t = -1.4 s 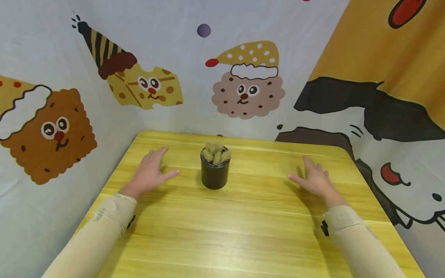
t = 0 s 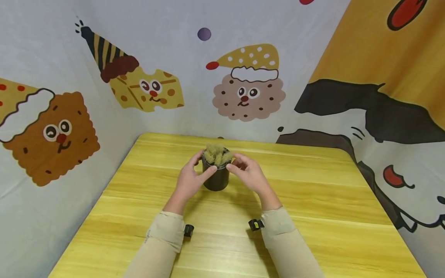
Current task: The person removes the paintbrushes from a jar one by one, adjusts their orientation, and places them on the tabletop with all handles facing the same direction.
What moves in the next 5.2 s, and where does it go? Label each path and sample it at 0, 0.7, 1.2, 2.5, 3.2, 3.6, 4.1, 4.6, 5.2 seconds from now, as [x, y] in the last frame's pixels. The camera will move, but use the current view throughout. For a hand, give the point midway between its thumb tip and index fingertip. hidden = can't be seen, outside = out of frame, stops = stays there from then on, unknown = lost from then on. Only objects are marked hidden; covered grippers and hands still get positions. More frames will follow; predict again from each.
orange-handled paintbrush: [227, 158] [225, 157] [226, 154] [255, 150] [248, 176] [245, 179] stops
right hand: [230, 160] [229, 163] [231, 154] [273, 140] [254, 158] [250, 165] [249, 167] [247, 171] [247, 172]

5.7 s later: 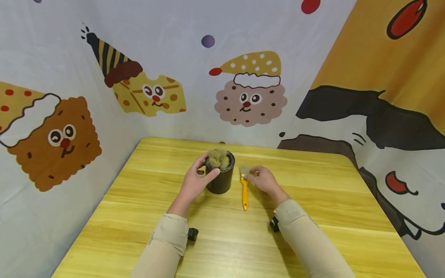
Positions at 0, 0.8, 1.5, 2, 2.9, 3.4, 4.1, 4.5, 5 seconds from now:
right hand: [249, 175] [248, 174] [249, 174] [249, 174] [250, 179] [250, 180] [230, 162] stops

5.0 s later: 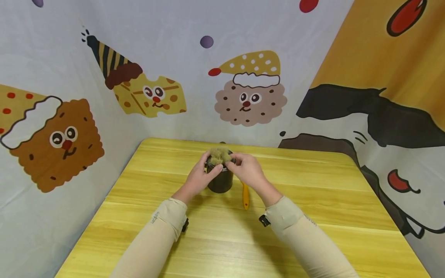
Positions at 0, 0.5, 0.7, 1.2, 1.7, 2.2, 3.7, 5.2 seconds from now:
narrow orange-handled paintbrush: [226, 158] [229, 150] [239, 143] [257, 169] [254, 185] stops
right hand: [227, 161] [238, 146] [255, 134] [267, 155] [261, 173] [254, 177] [254, 176] [255, 164]

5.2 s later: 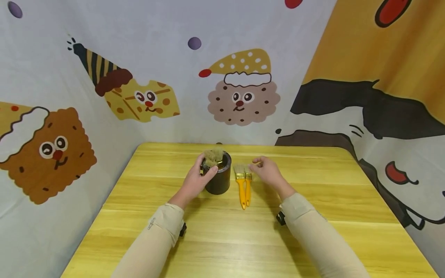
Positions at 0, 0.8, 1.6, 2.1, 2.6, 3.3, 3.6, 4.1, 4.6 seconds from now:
orange-handled paintbrush: hidden hidden [215, 153] [214, 154] [217, 150] [266, 172] [263, 186] [258, 186] [255, 186]
right hand: [251, 164] [219, 162] [216, 152] [216, 157] [220, 142] [270, 154] [267, 170] [262, 173] [261, 173]

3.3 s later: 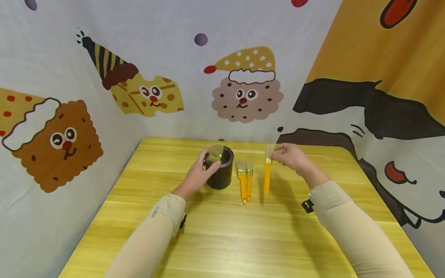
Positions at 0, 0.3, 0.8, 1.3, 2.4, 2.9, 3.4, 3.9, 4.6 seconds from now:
orange-handled paintbrush: [268, 168] [265, 181] [260, 181] stops
right hand: [272, 152] [268, 167] [263, 170] [262, 170] [262, 170] [262, 170] [262, 170] [263, 167] [227, 150]

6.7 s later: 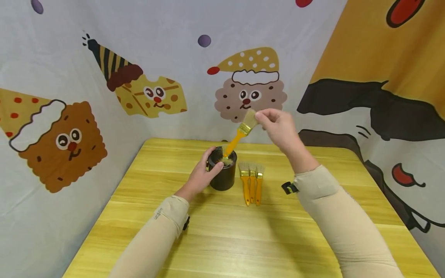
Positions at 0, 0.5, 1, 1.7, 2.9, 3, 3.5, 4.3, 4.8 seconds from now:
wide orange-handled paintbrush: [241, 134] [281, 179] [270, 185] [268, 186] [265, 191] stops
right hand: [257, 116] [292, 161] [278, 168] [274, 167] [221, 160] [221, 160] [224, 156] [225, 151] [234, 142]

